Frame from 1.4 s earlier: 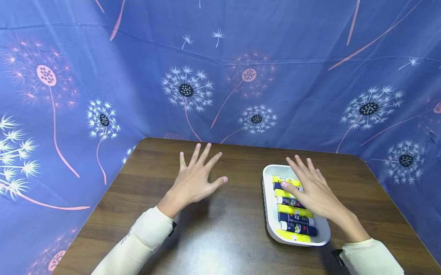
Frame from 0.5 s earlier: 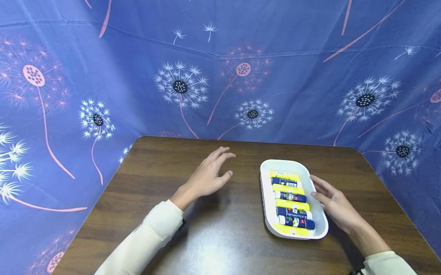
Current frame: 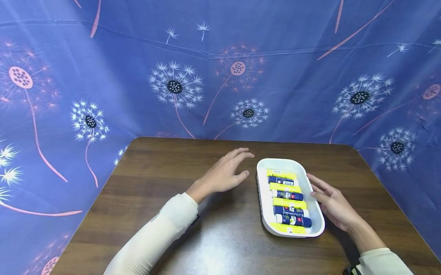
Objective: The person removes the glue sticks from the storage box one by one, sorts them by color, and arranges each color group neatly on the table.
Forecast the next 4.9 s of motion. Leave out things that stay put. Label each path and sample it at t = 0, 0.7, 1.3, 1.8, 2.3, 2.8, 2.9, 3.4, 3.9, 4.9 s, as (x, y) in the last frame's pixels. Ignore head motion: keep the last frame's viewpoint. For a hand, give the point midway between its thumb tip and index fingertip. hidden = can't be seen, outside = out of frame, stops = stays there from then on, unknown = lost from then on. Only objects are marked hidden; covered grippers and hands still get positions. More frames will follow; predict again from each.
yellow glue stick: (282, 174) (282, 174) (282, 174) (285, 175) (285, 176) (285, 171) (284, 168) (252, 156) (230, 167) (231, 177)
left hand: (256, 164) (283, 170) (287, 172) (288, 173) (286, 175) (285, 170) (285, 167) (251, 157) (232, 171) (236, 178)

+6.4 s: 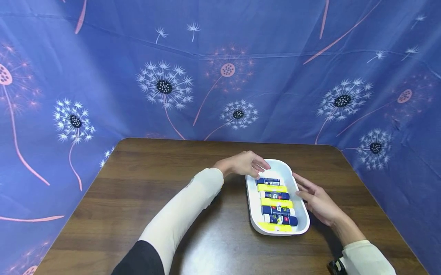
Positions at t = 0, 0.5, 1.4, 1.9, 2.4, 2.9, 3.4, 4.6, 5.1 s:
dark blue glue stick: (270, 182) (270, 182) (269, 182) (270, 180) (258, 165) (226, 177) (211, 200) (213, 213) (216, 216)
left hand: (269, 175) (277, 180) (275, 183) (275, 180) (264, 167) (230, 178) (215, 200) (218, 212) (218, 200)

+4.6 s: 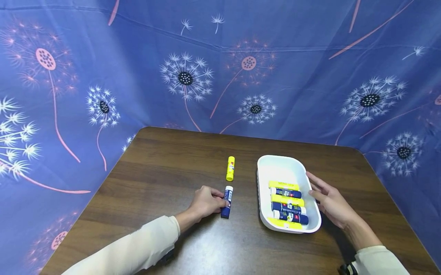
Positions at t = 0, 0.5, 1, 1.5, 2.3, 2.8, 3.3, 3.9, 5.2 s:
yellow glue stick: (284, 186) (284, 186) (284, 186) (284, 186) (284, 186) (282, 185) (282, 185) (289, 168) (215, 152)
left hand: (231, 204) (231, 193) (273, 174) (282, 176) (287, 179) (286, 184) (287, 186) (294, 171) (222, 155)

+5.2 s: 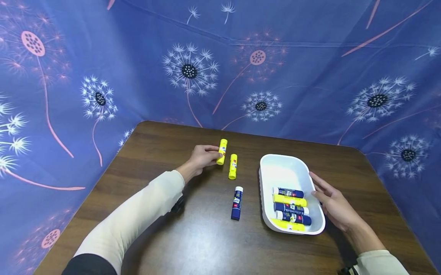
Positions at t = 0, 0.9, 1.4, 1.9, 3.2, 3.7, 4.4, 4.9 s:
yellow glue stick: (222, 152) (220, 167) (225, 168) stops
dark blue glue stick: (289, 192) (289, 192) (289, 192) (289, 192) (289, 192) (290, 193) (294, 185) (281, 169)
left hand: (225, 153) (223, 166) (219, 159) (267, 154) (293, 193) (294, 195) (298, 187) (286, 171)

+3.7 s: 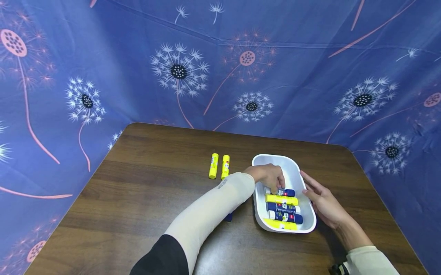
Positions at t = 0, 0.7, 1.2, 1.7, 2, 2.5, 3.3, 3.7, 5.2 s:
dark blue glue stick: (281, 192) (285, 185) (272, 169) (244, 176) (225, 187) (208, 199) (214, 214) (213, 201) (213, 201)
left hand: (285, 193) (289, 186) (276, 170) (248, 176) (229, 186) (211, 198) (216, 204) (212, 194) (291, 192)

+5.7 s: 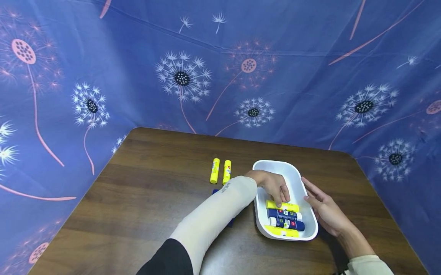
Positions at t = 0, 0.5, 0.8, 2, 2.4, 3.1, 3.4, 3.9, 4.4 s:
yellow glue stick: (283, 206) (283, 206) (285, 206) (232, 151) (204, 159) (202, 168) (202, 169) (206, 168) (206, 168)
left hand: (289, 207) (291, 209) (292, 208) (236, 149) (209, 157) (205, 166) (206, 166) (205, 164) (255, 163)

